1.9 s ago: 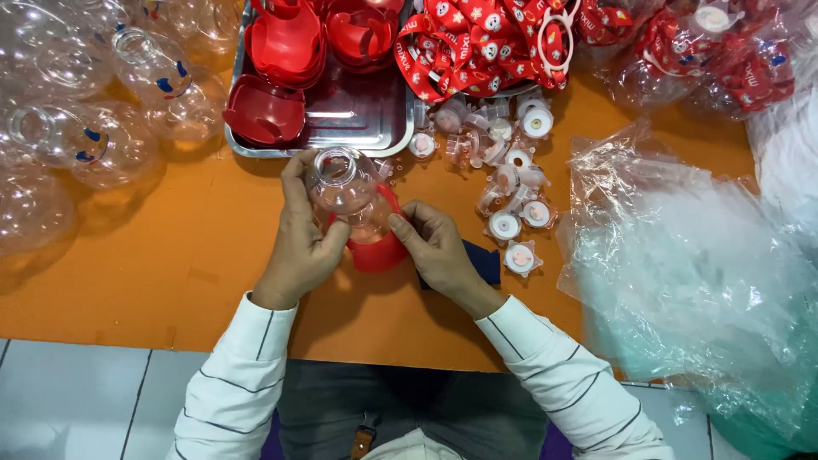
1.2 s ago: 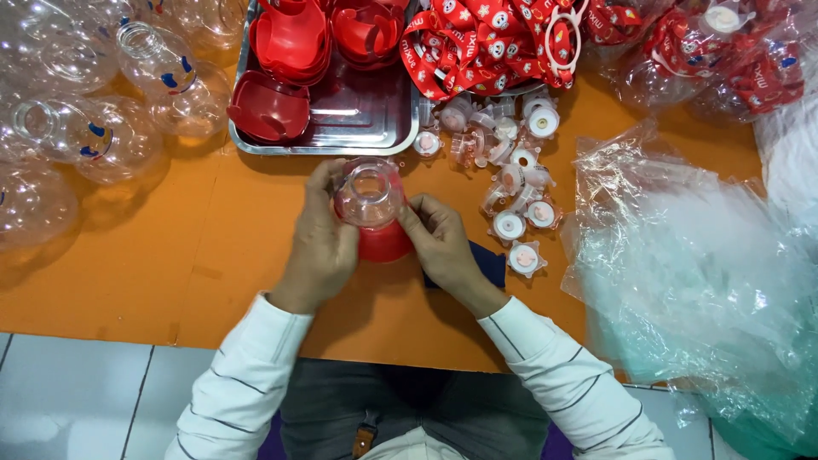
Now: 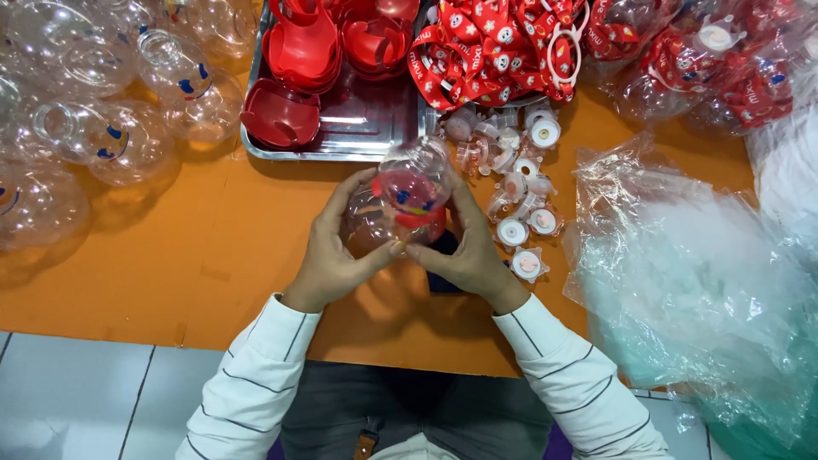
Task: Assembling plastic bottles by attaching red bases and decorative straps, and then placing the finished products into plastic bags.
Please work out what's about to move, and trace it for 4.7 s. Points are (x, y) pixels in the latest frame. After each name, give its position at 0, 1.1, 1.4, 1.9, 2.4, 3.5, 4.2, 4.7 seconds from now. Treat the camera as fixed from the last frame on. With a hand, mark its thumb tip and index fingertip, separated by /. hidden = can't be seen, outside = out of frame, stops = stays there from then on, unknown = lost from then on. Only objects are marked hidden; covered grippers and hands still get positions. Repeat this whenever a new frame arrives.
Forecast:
clear plastic bottle with printed face: (399, 202) (386, 189) (378, 199) (380, 199) (391, 188) (384, 200) (375, 223) (377, 244)
red plastic bottle base: (412, 215) (409, 199) (405, 204) (406, 206) (401, 199) (385, 208) (376, 228) (377, 248)
left hand: (404, 245)/(376, 164) (410, 242)/(365, 163) (408, 248)/(365, 172) (416, 257)/(380, 175) (411, 249)/(370, 168) (412, 262)/(370, 172) (406, 282)/(362, 200) (409, 296)/(363, 217)
right hand: (408, 252)/(439, 160) (413, 219)/(401, 220) (413, 227)/(401, 225) (408, 224)/(394, 219) (412, 222)/(402, 206) (408, 242)/(414, 182) (392, 264)/(396, 206) (393, 283)/(410, 219)

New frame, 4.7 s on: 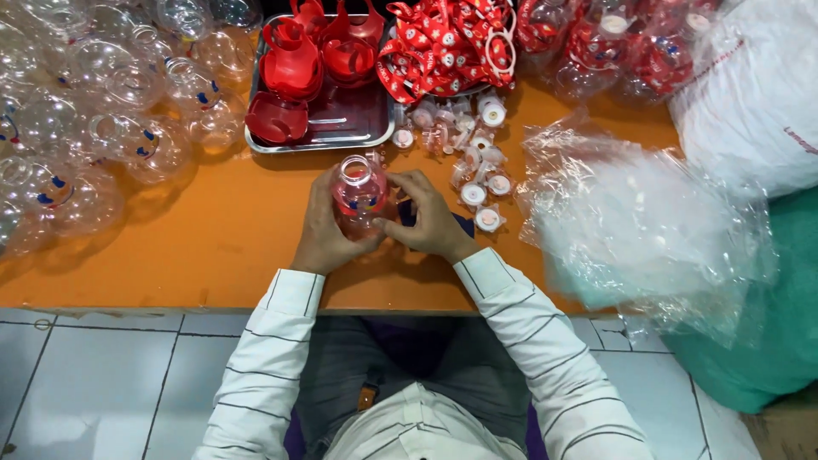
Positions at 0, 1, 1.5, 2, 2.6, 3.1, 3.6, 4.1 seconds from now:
red plastic bottle base: (359, 199) (361, 187) (363, 174) stops
left hand: (386, 230)/(344, 168) (390, 222)/(339, 155) (366, 209)/(324, 144) (346, 210)/(325, 173) (356, 212)/(328, 170) stops
right hand: (374, 224)/(383, 173) (384, 204)/(387, 167) (390, 188)/(392, 170) (404, 173)/(400, 169) (403, 174)/(399, 172) (418, 169)/(415, 164) (500, 176)/(513, 154) (494, 164)/(503, 155)

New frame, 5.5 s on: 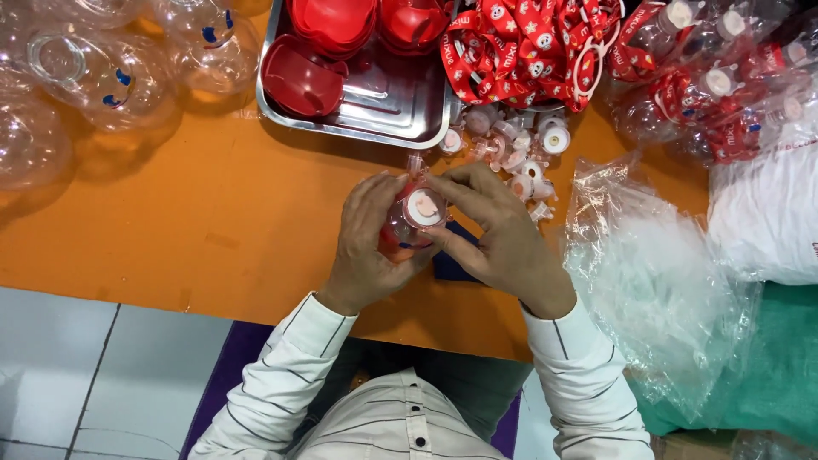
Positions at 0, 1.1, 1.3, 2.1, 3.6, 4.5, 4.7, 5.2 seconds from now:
red plastic bottle base: (396, 231) (397, 229) (394, 231) (398, 228) (394, 224) (415, 211) stops
clear and white bottle cap: (424, 207) (425, 205) (424, 205) (426, 204) (426, 204) (503, 191) (475, 174) (475, 174)
right hand: (424, 228)/(423, 175) (414, 244)/(428, 154) (404, 229)/(426, 150) (405, 255)/(444, 145) (405, 247)/(431, 148) (501, 189)/(523, 160) (543, 167)/(562, 144) (495, 152)/(507, 126)

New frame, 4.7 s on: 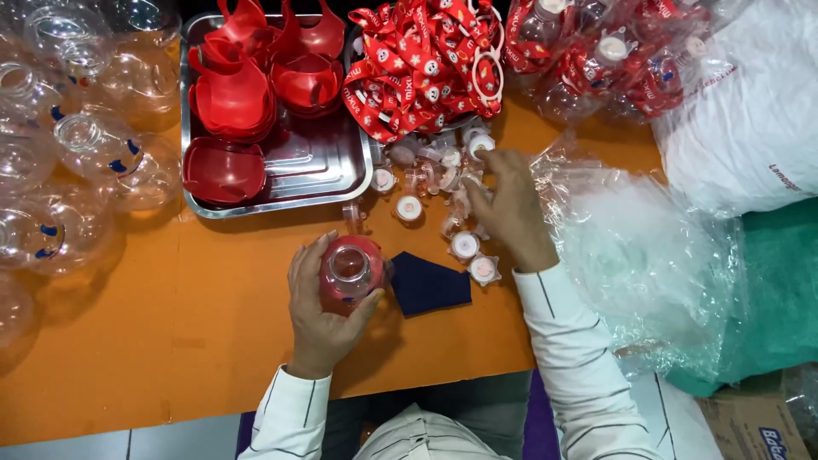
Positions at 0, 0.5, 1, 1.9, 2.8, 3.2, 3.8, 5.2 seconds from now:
red plastic bottle base: (353, 264) (350, 264) (351, 266) (328, 295) (332, 297) (331, 295) (334, 287) (352, 270)
clear and white bottle cap: hidden (427, 170) (405, 194) (339, 265) (334, 273) (336, 274) (336, 270) hidden
right hand: (464, 184)/(475, 158) (420, 183)/(422, 156) (399, 215)/(400, 174) (334, 289)/(316, 250) (333, 307)/(290, 234) (320, 302)/(303, 213) (329, 310)/(314, 208) (401, 178)/(396, 160)

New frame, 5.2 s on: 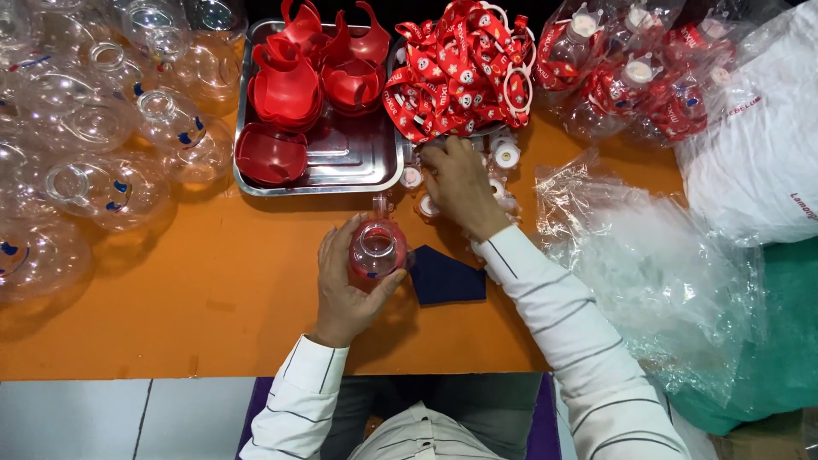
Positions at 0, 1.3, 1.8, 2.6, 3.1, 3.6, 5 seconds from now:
red plastic bottle base: (378, 249) (376, 250) (370, 257) (355, 272) stops
clear and white bottle cap: hidden (436, 157) (418, 195) (365, 244) (373, 243) (370, 246) (366, 243)
right hand: (428, 178)/(425, 161) (439, 176)/(434, 154) (421, 192)/(411, 175) (374, 267)/(322, 230) (372, 261)/(346, 236) (369, 274)/(338, 234) (356, 282)/(329, 201)

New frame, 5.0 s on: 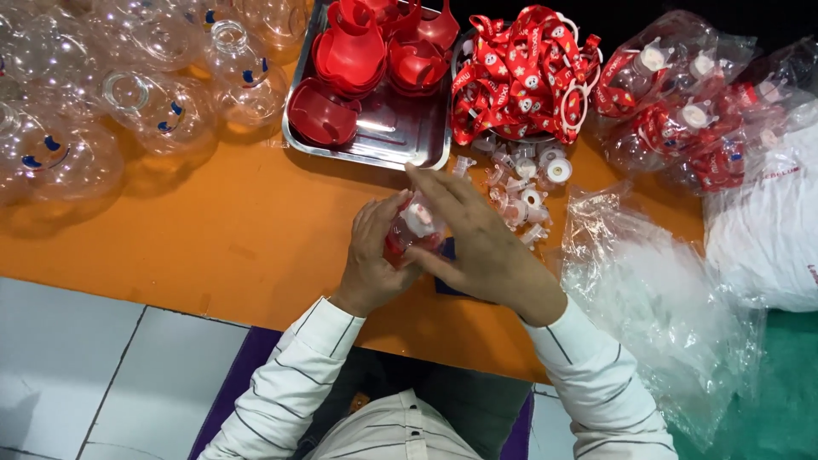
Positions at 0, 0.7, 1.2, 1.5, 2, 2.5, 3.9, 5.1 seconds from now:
red plastic bottle base: (399, 243) (398, 246) (398, 243) (399, 242) (398, 244) (400, 245) (422, 232) (423, 227)
clear and white bottle cap: (419, 218) (421, 216) (422, 217) (424, 216) (423, 215) (425, 218) (480, 196) (480, 196)
clear and white bottle cap: (525, 169) (525, 169) (525, 169) (525, 169) (525, 169) (525, 169) (525, 169) (541, 179)
right hand: (404, 254)/(403, 167) (401, 227)/(421, 165) (413, 232)/(427, 159) (412, 234)/(432, 151) (406, 225)/(432, 152) (411, 230)/(428, 154) (514, 179)/(540, 156) (537, 197)/(546, 168)

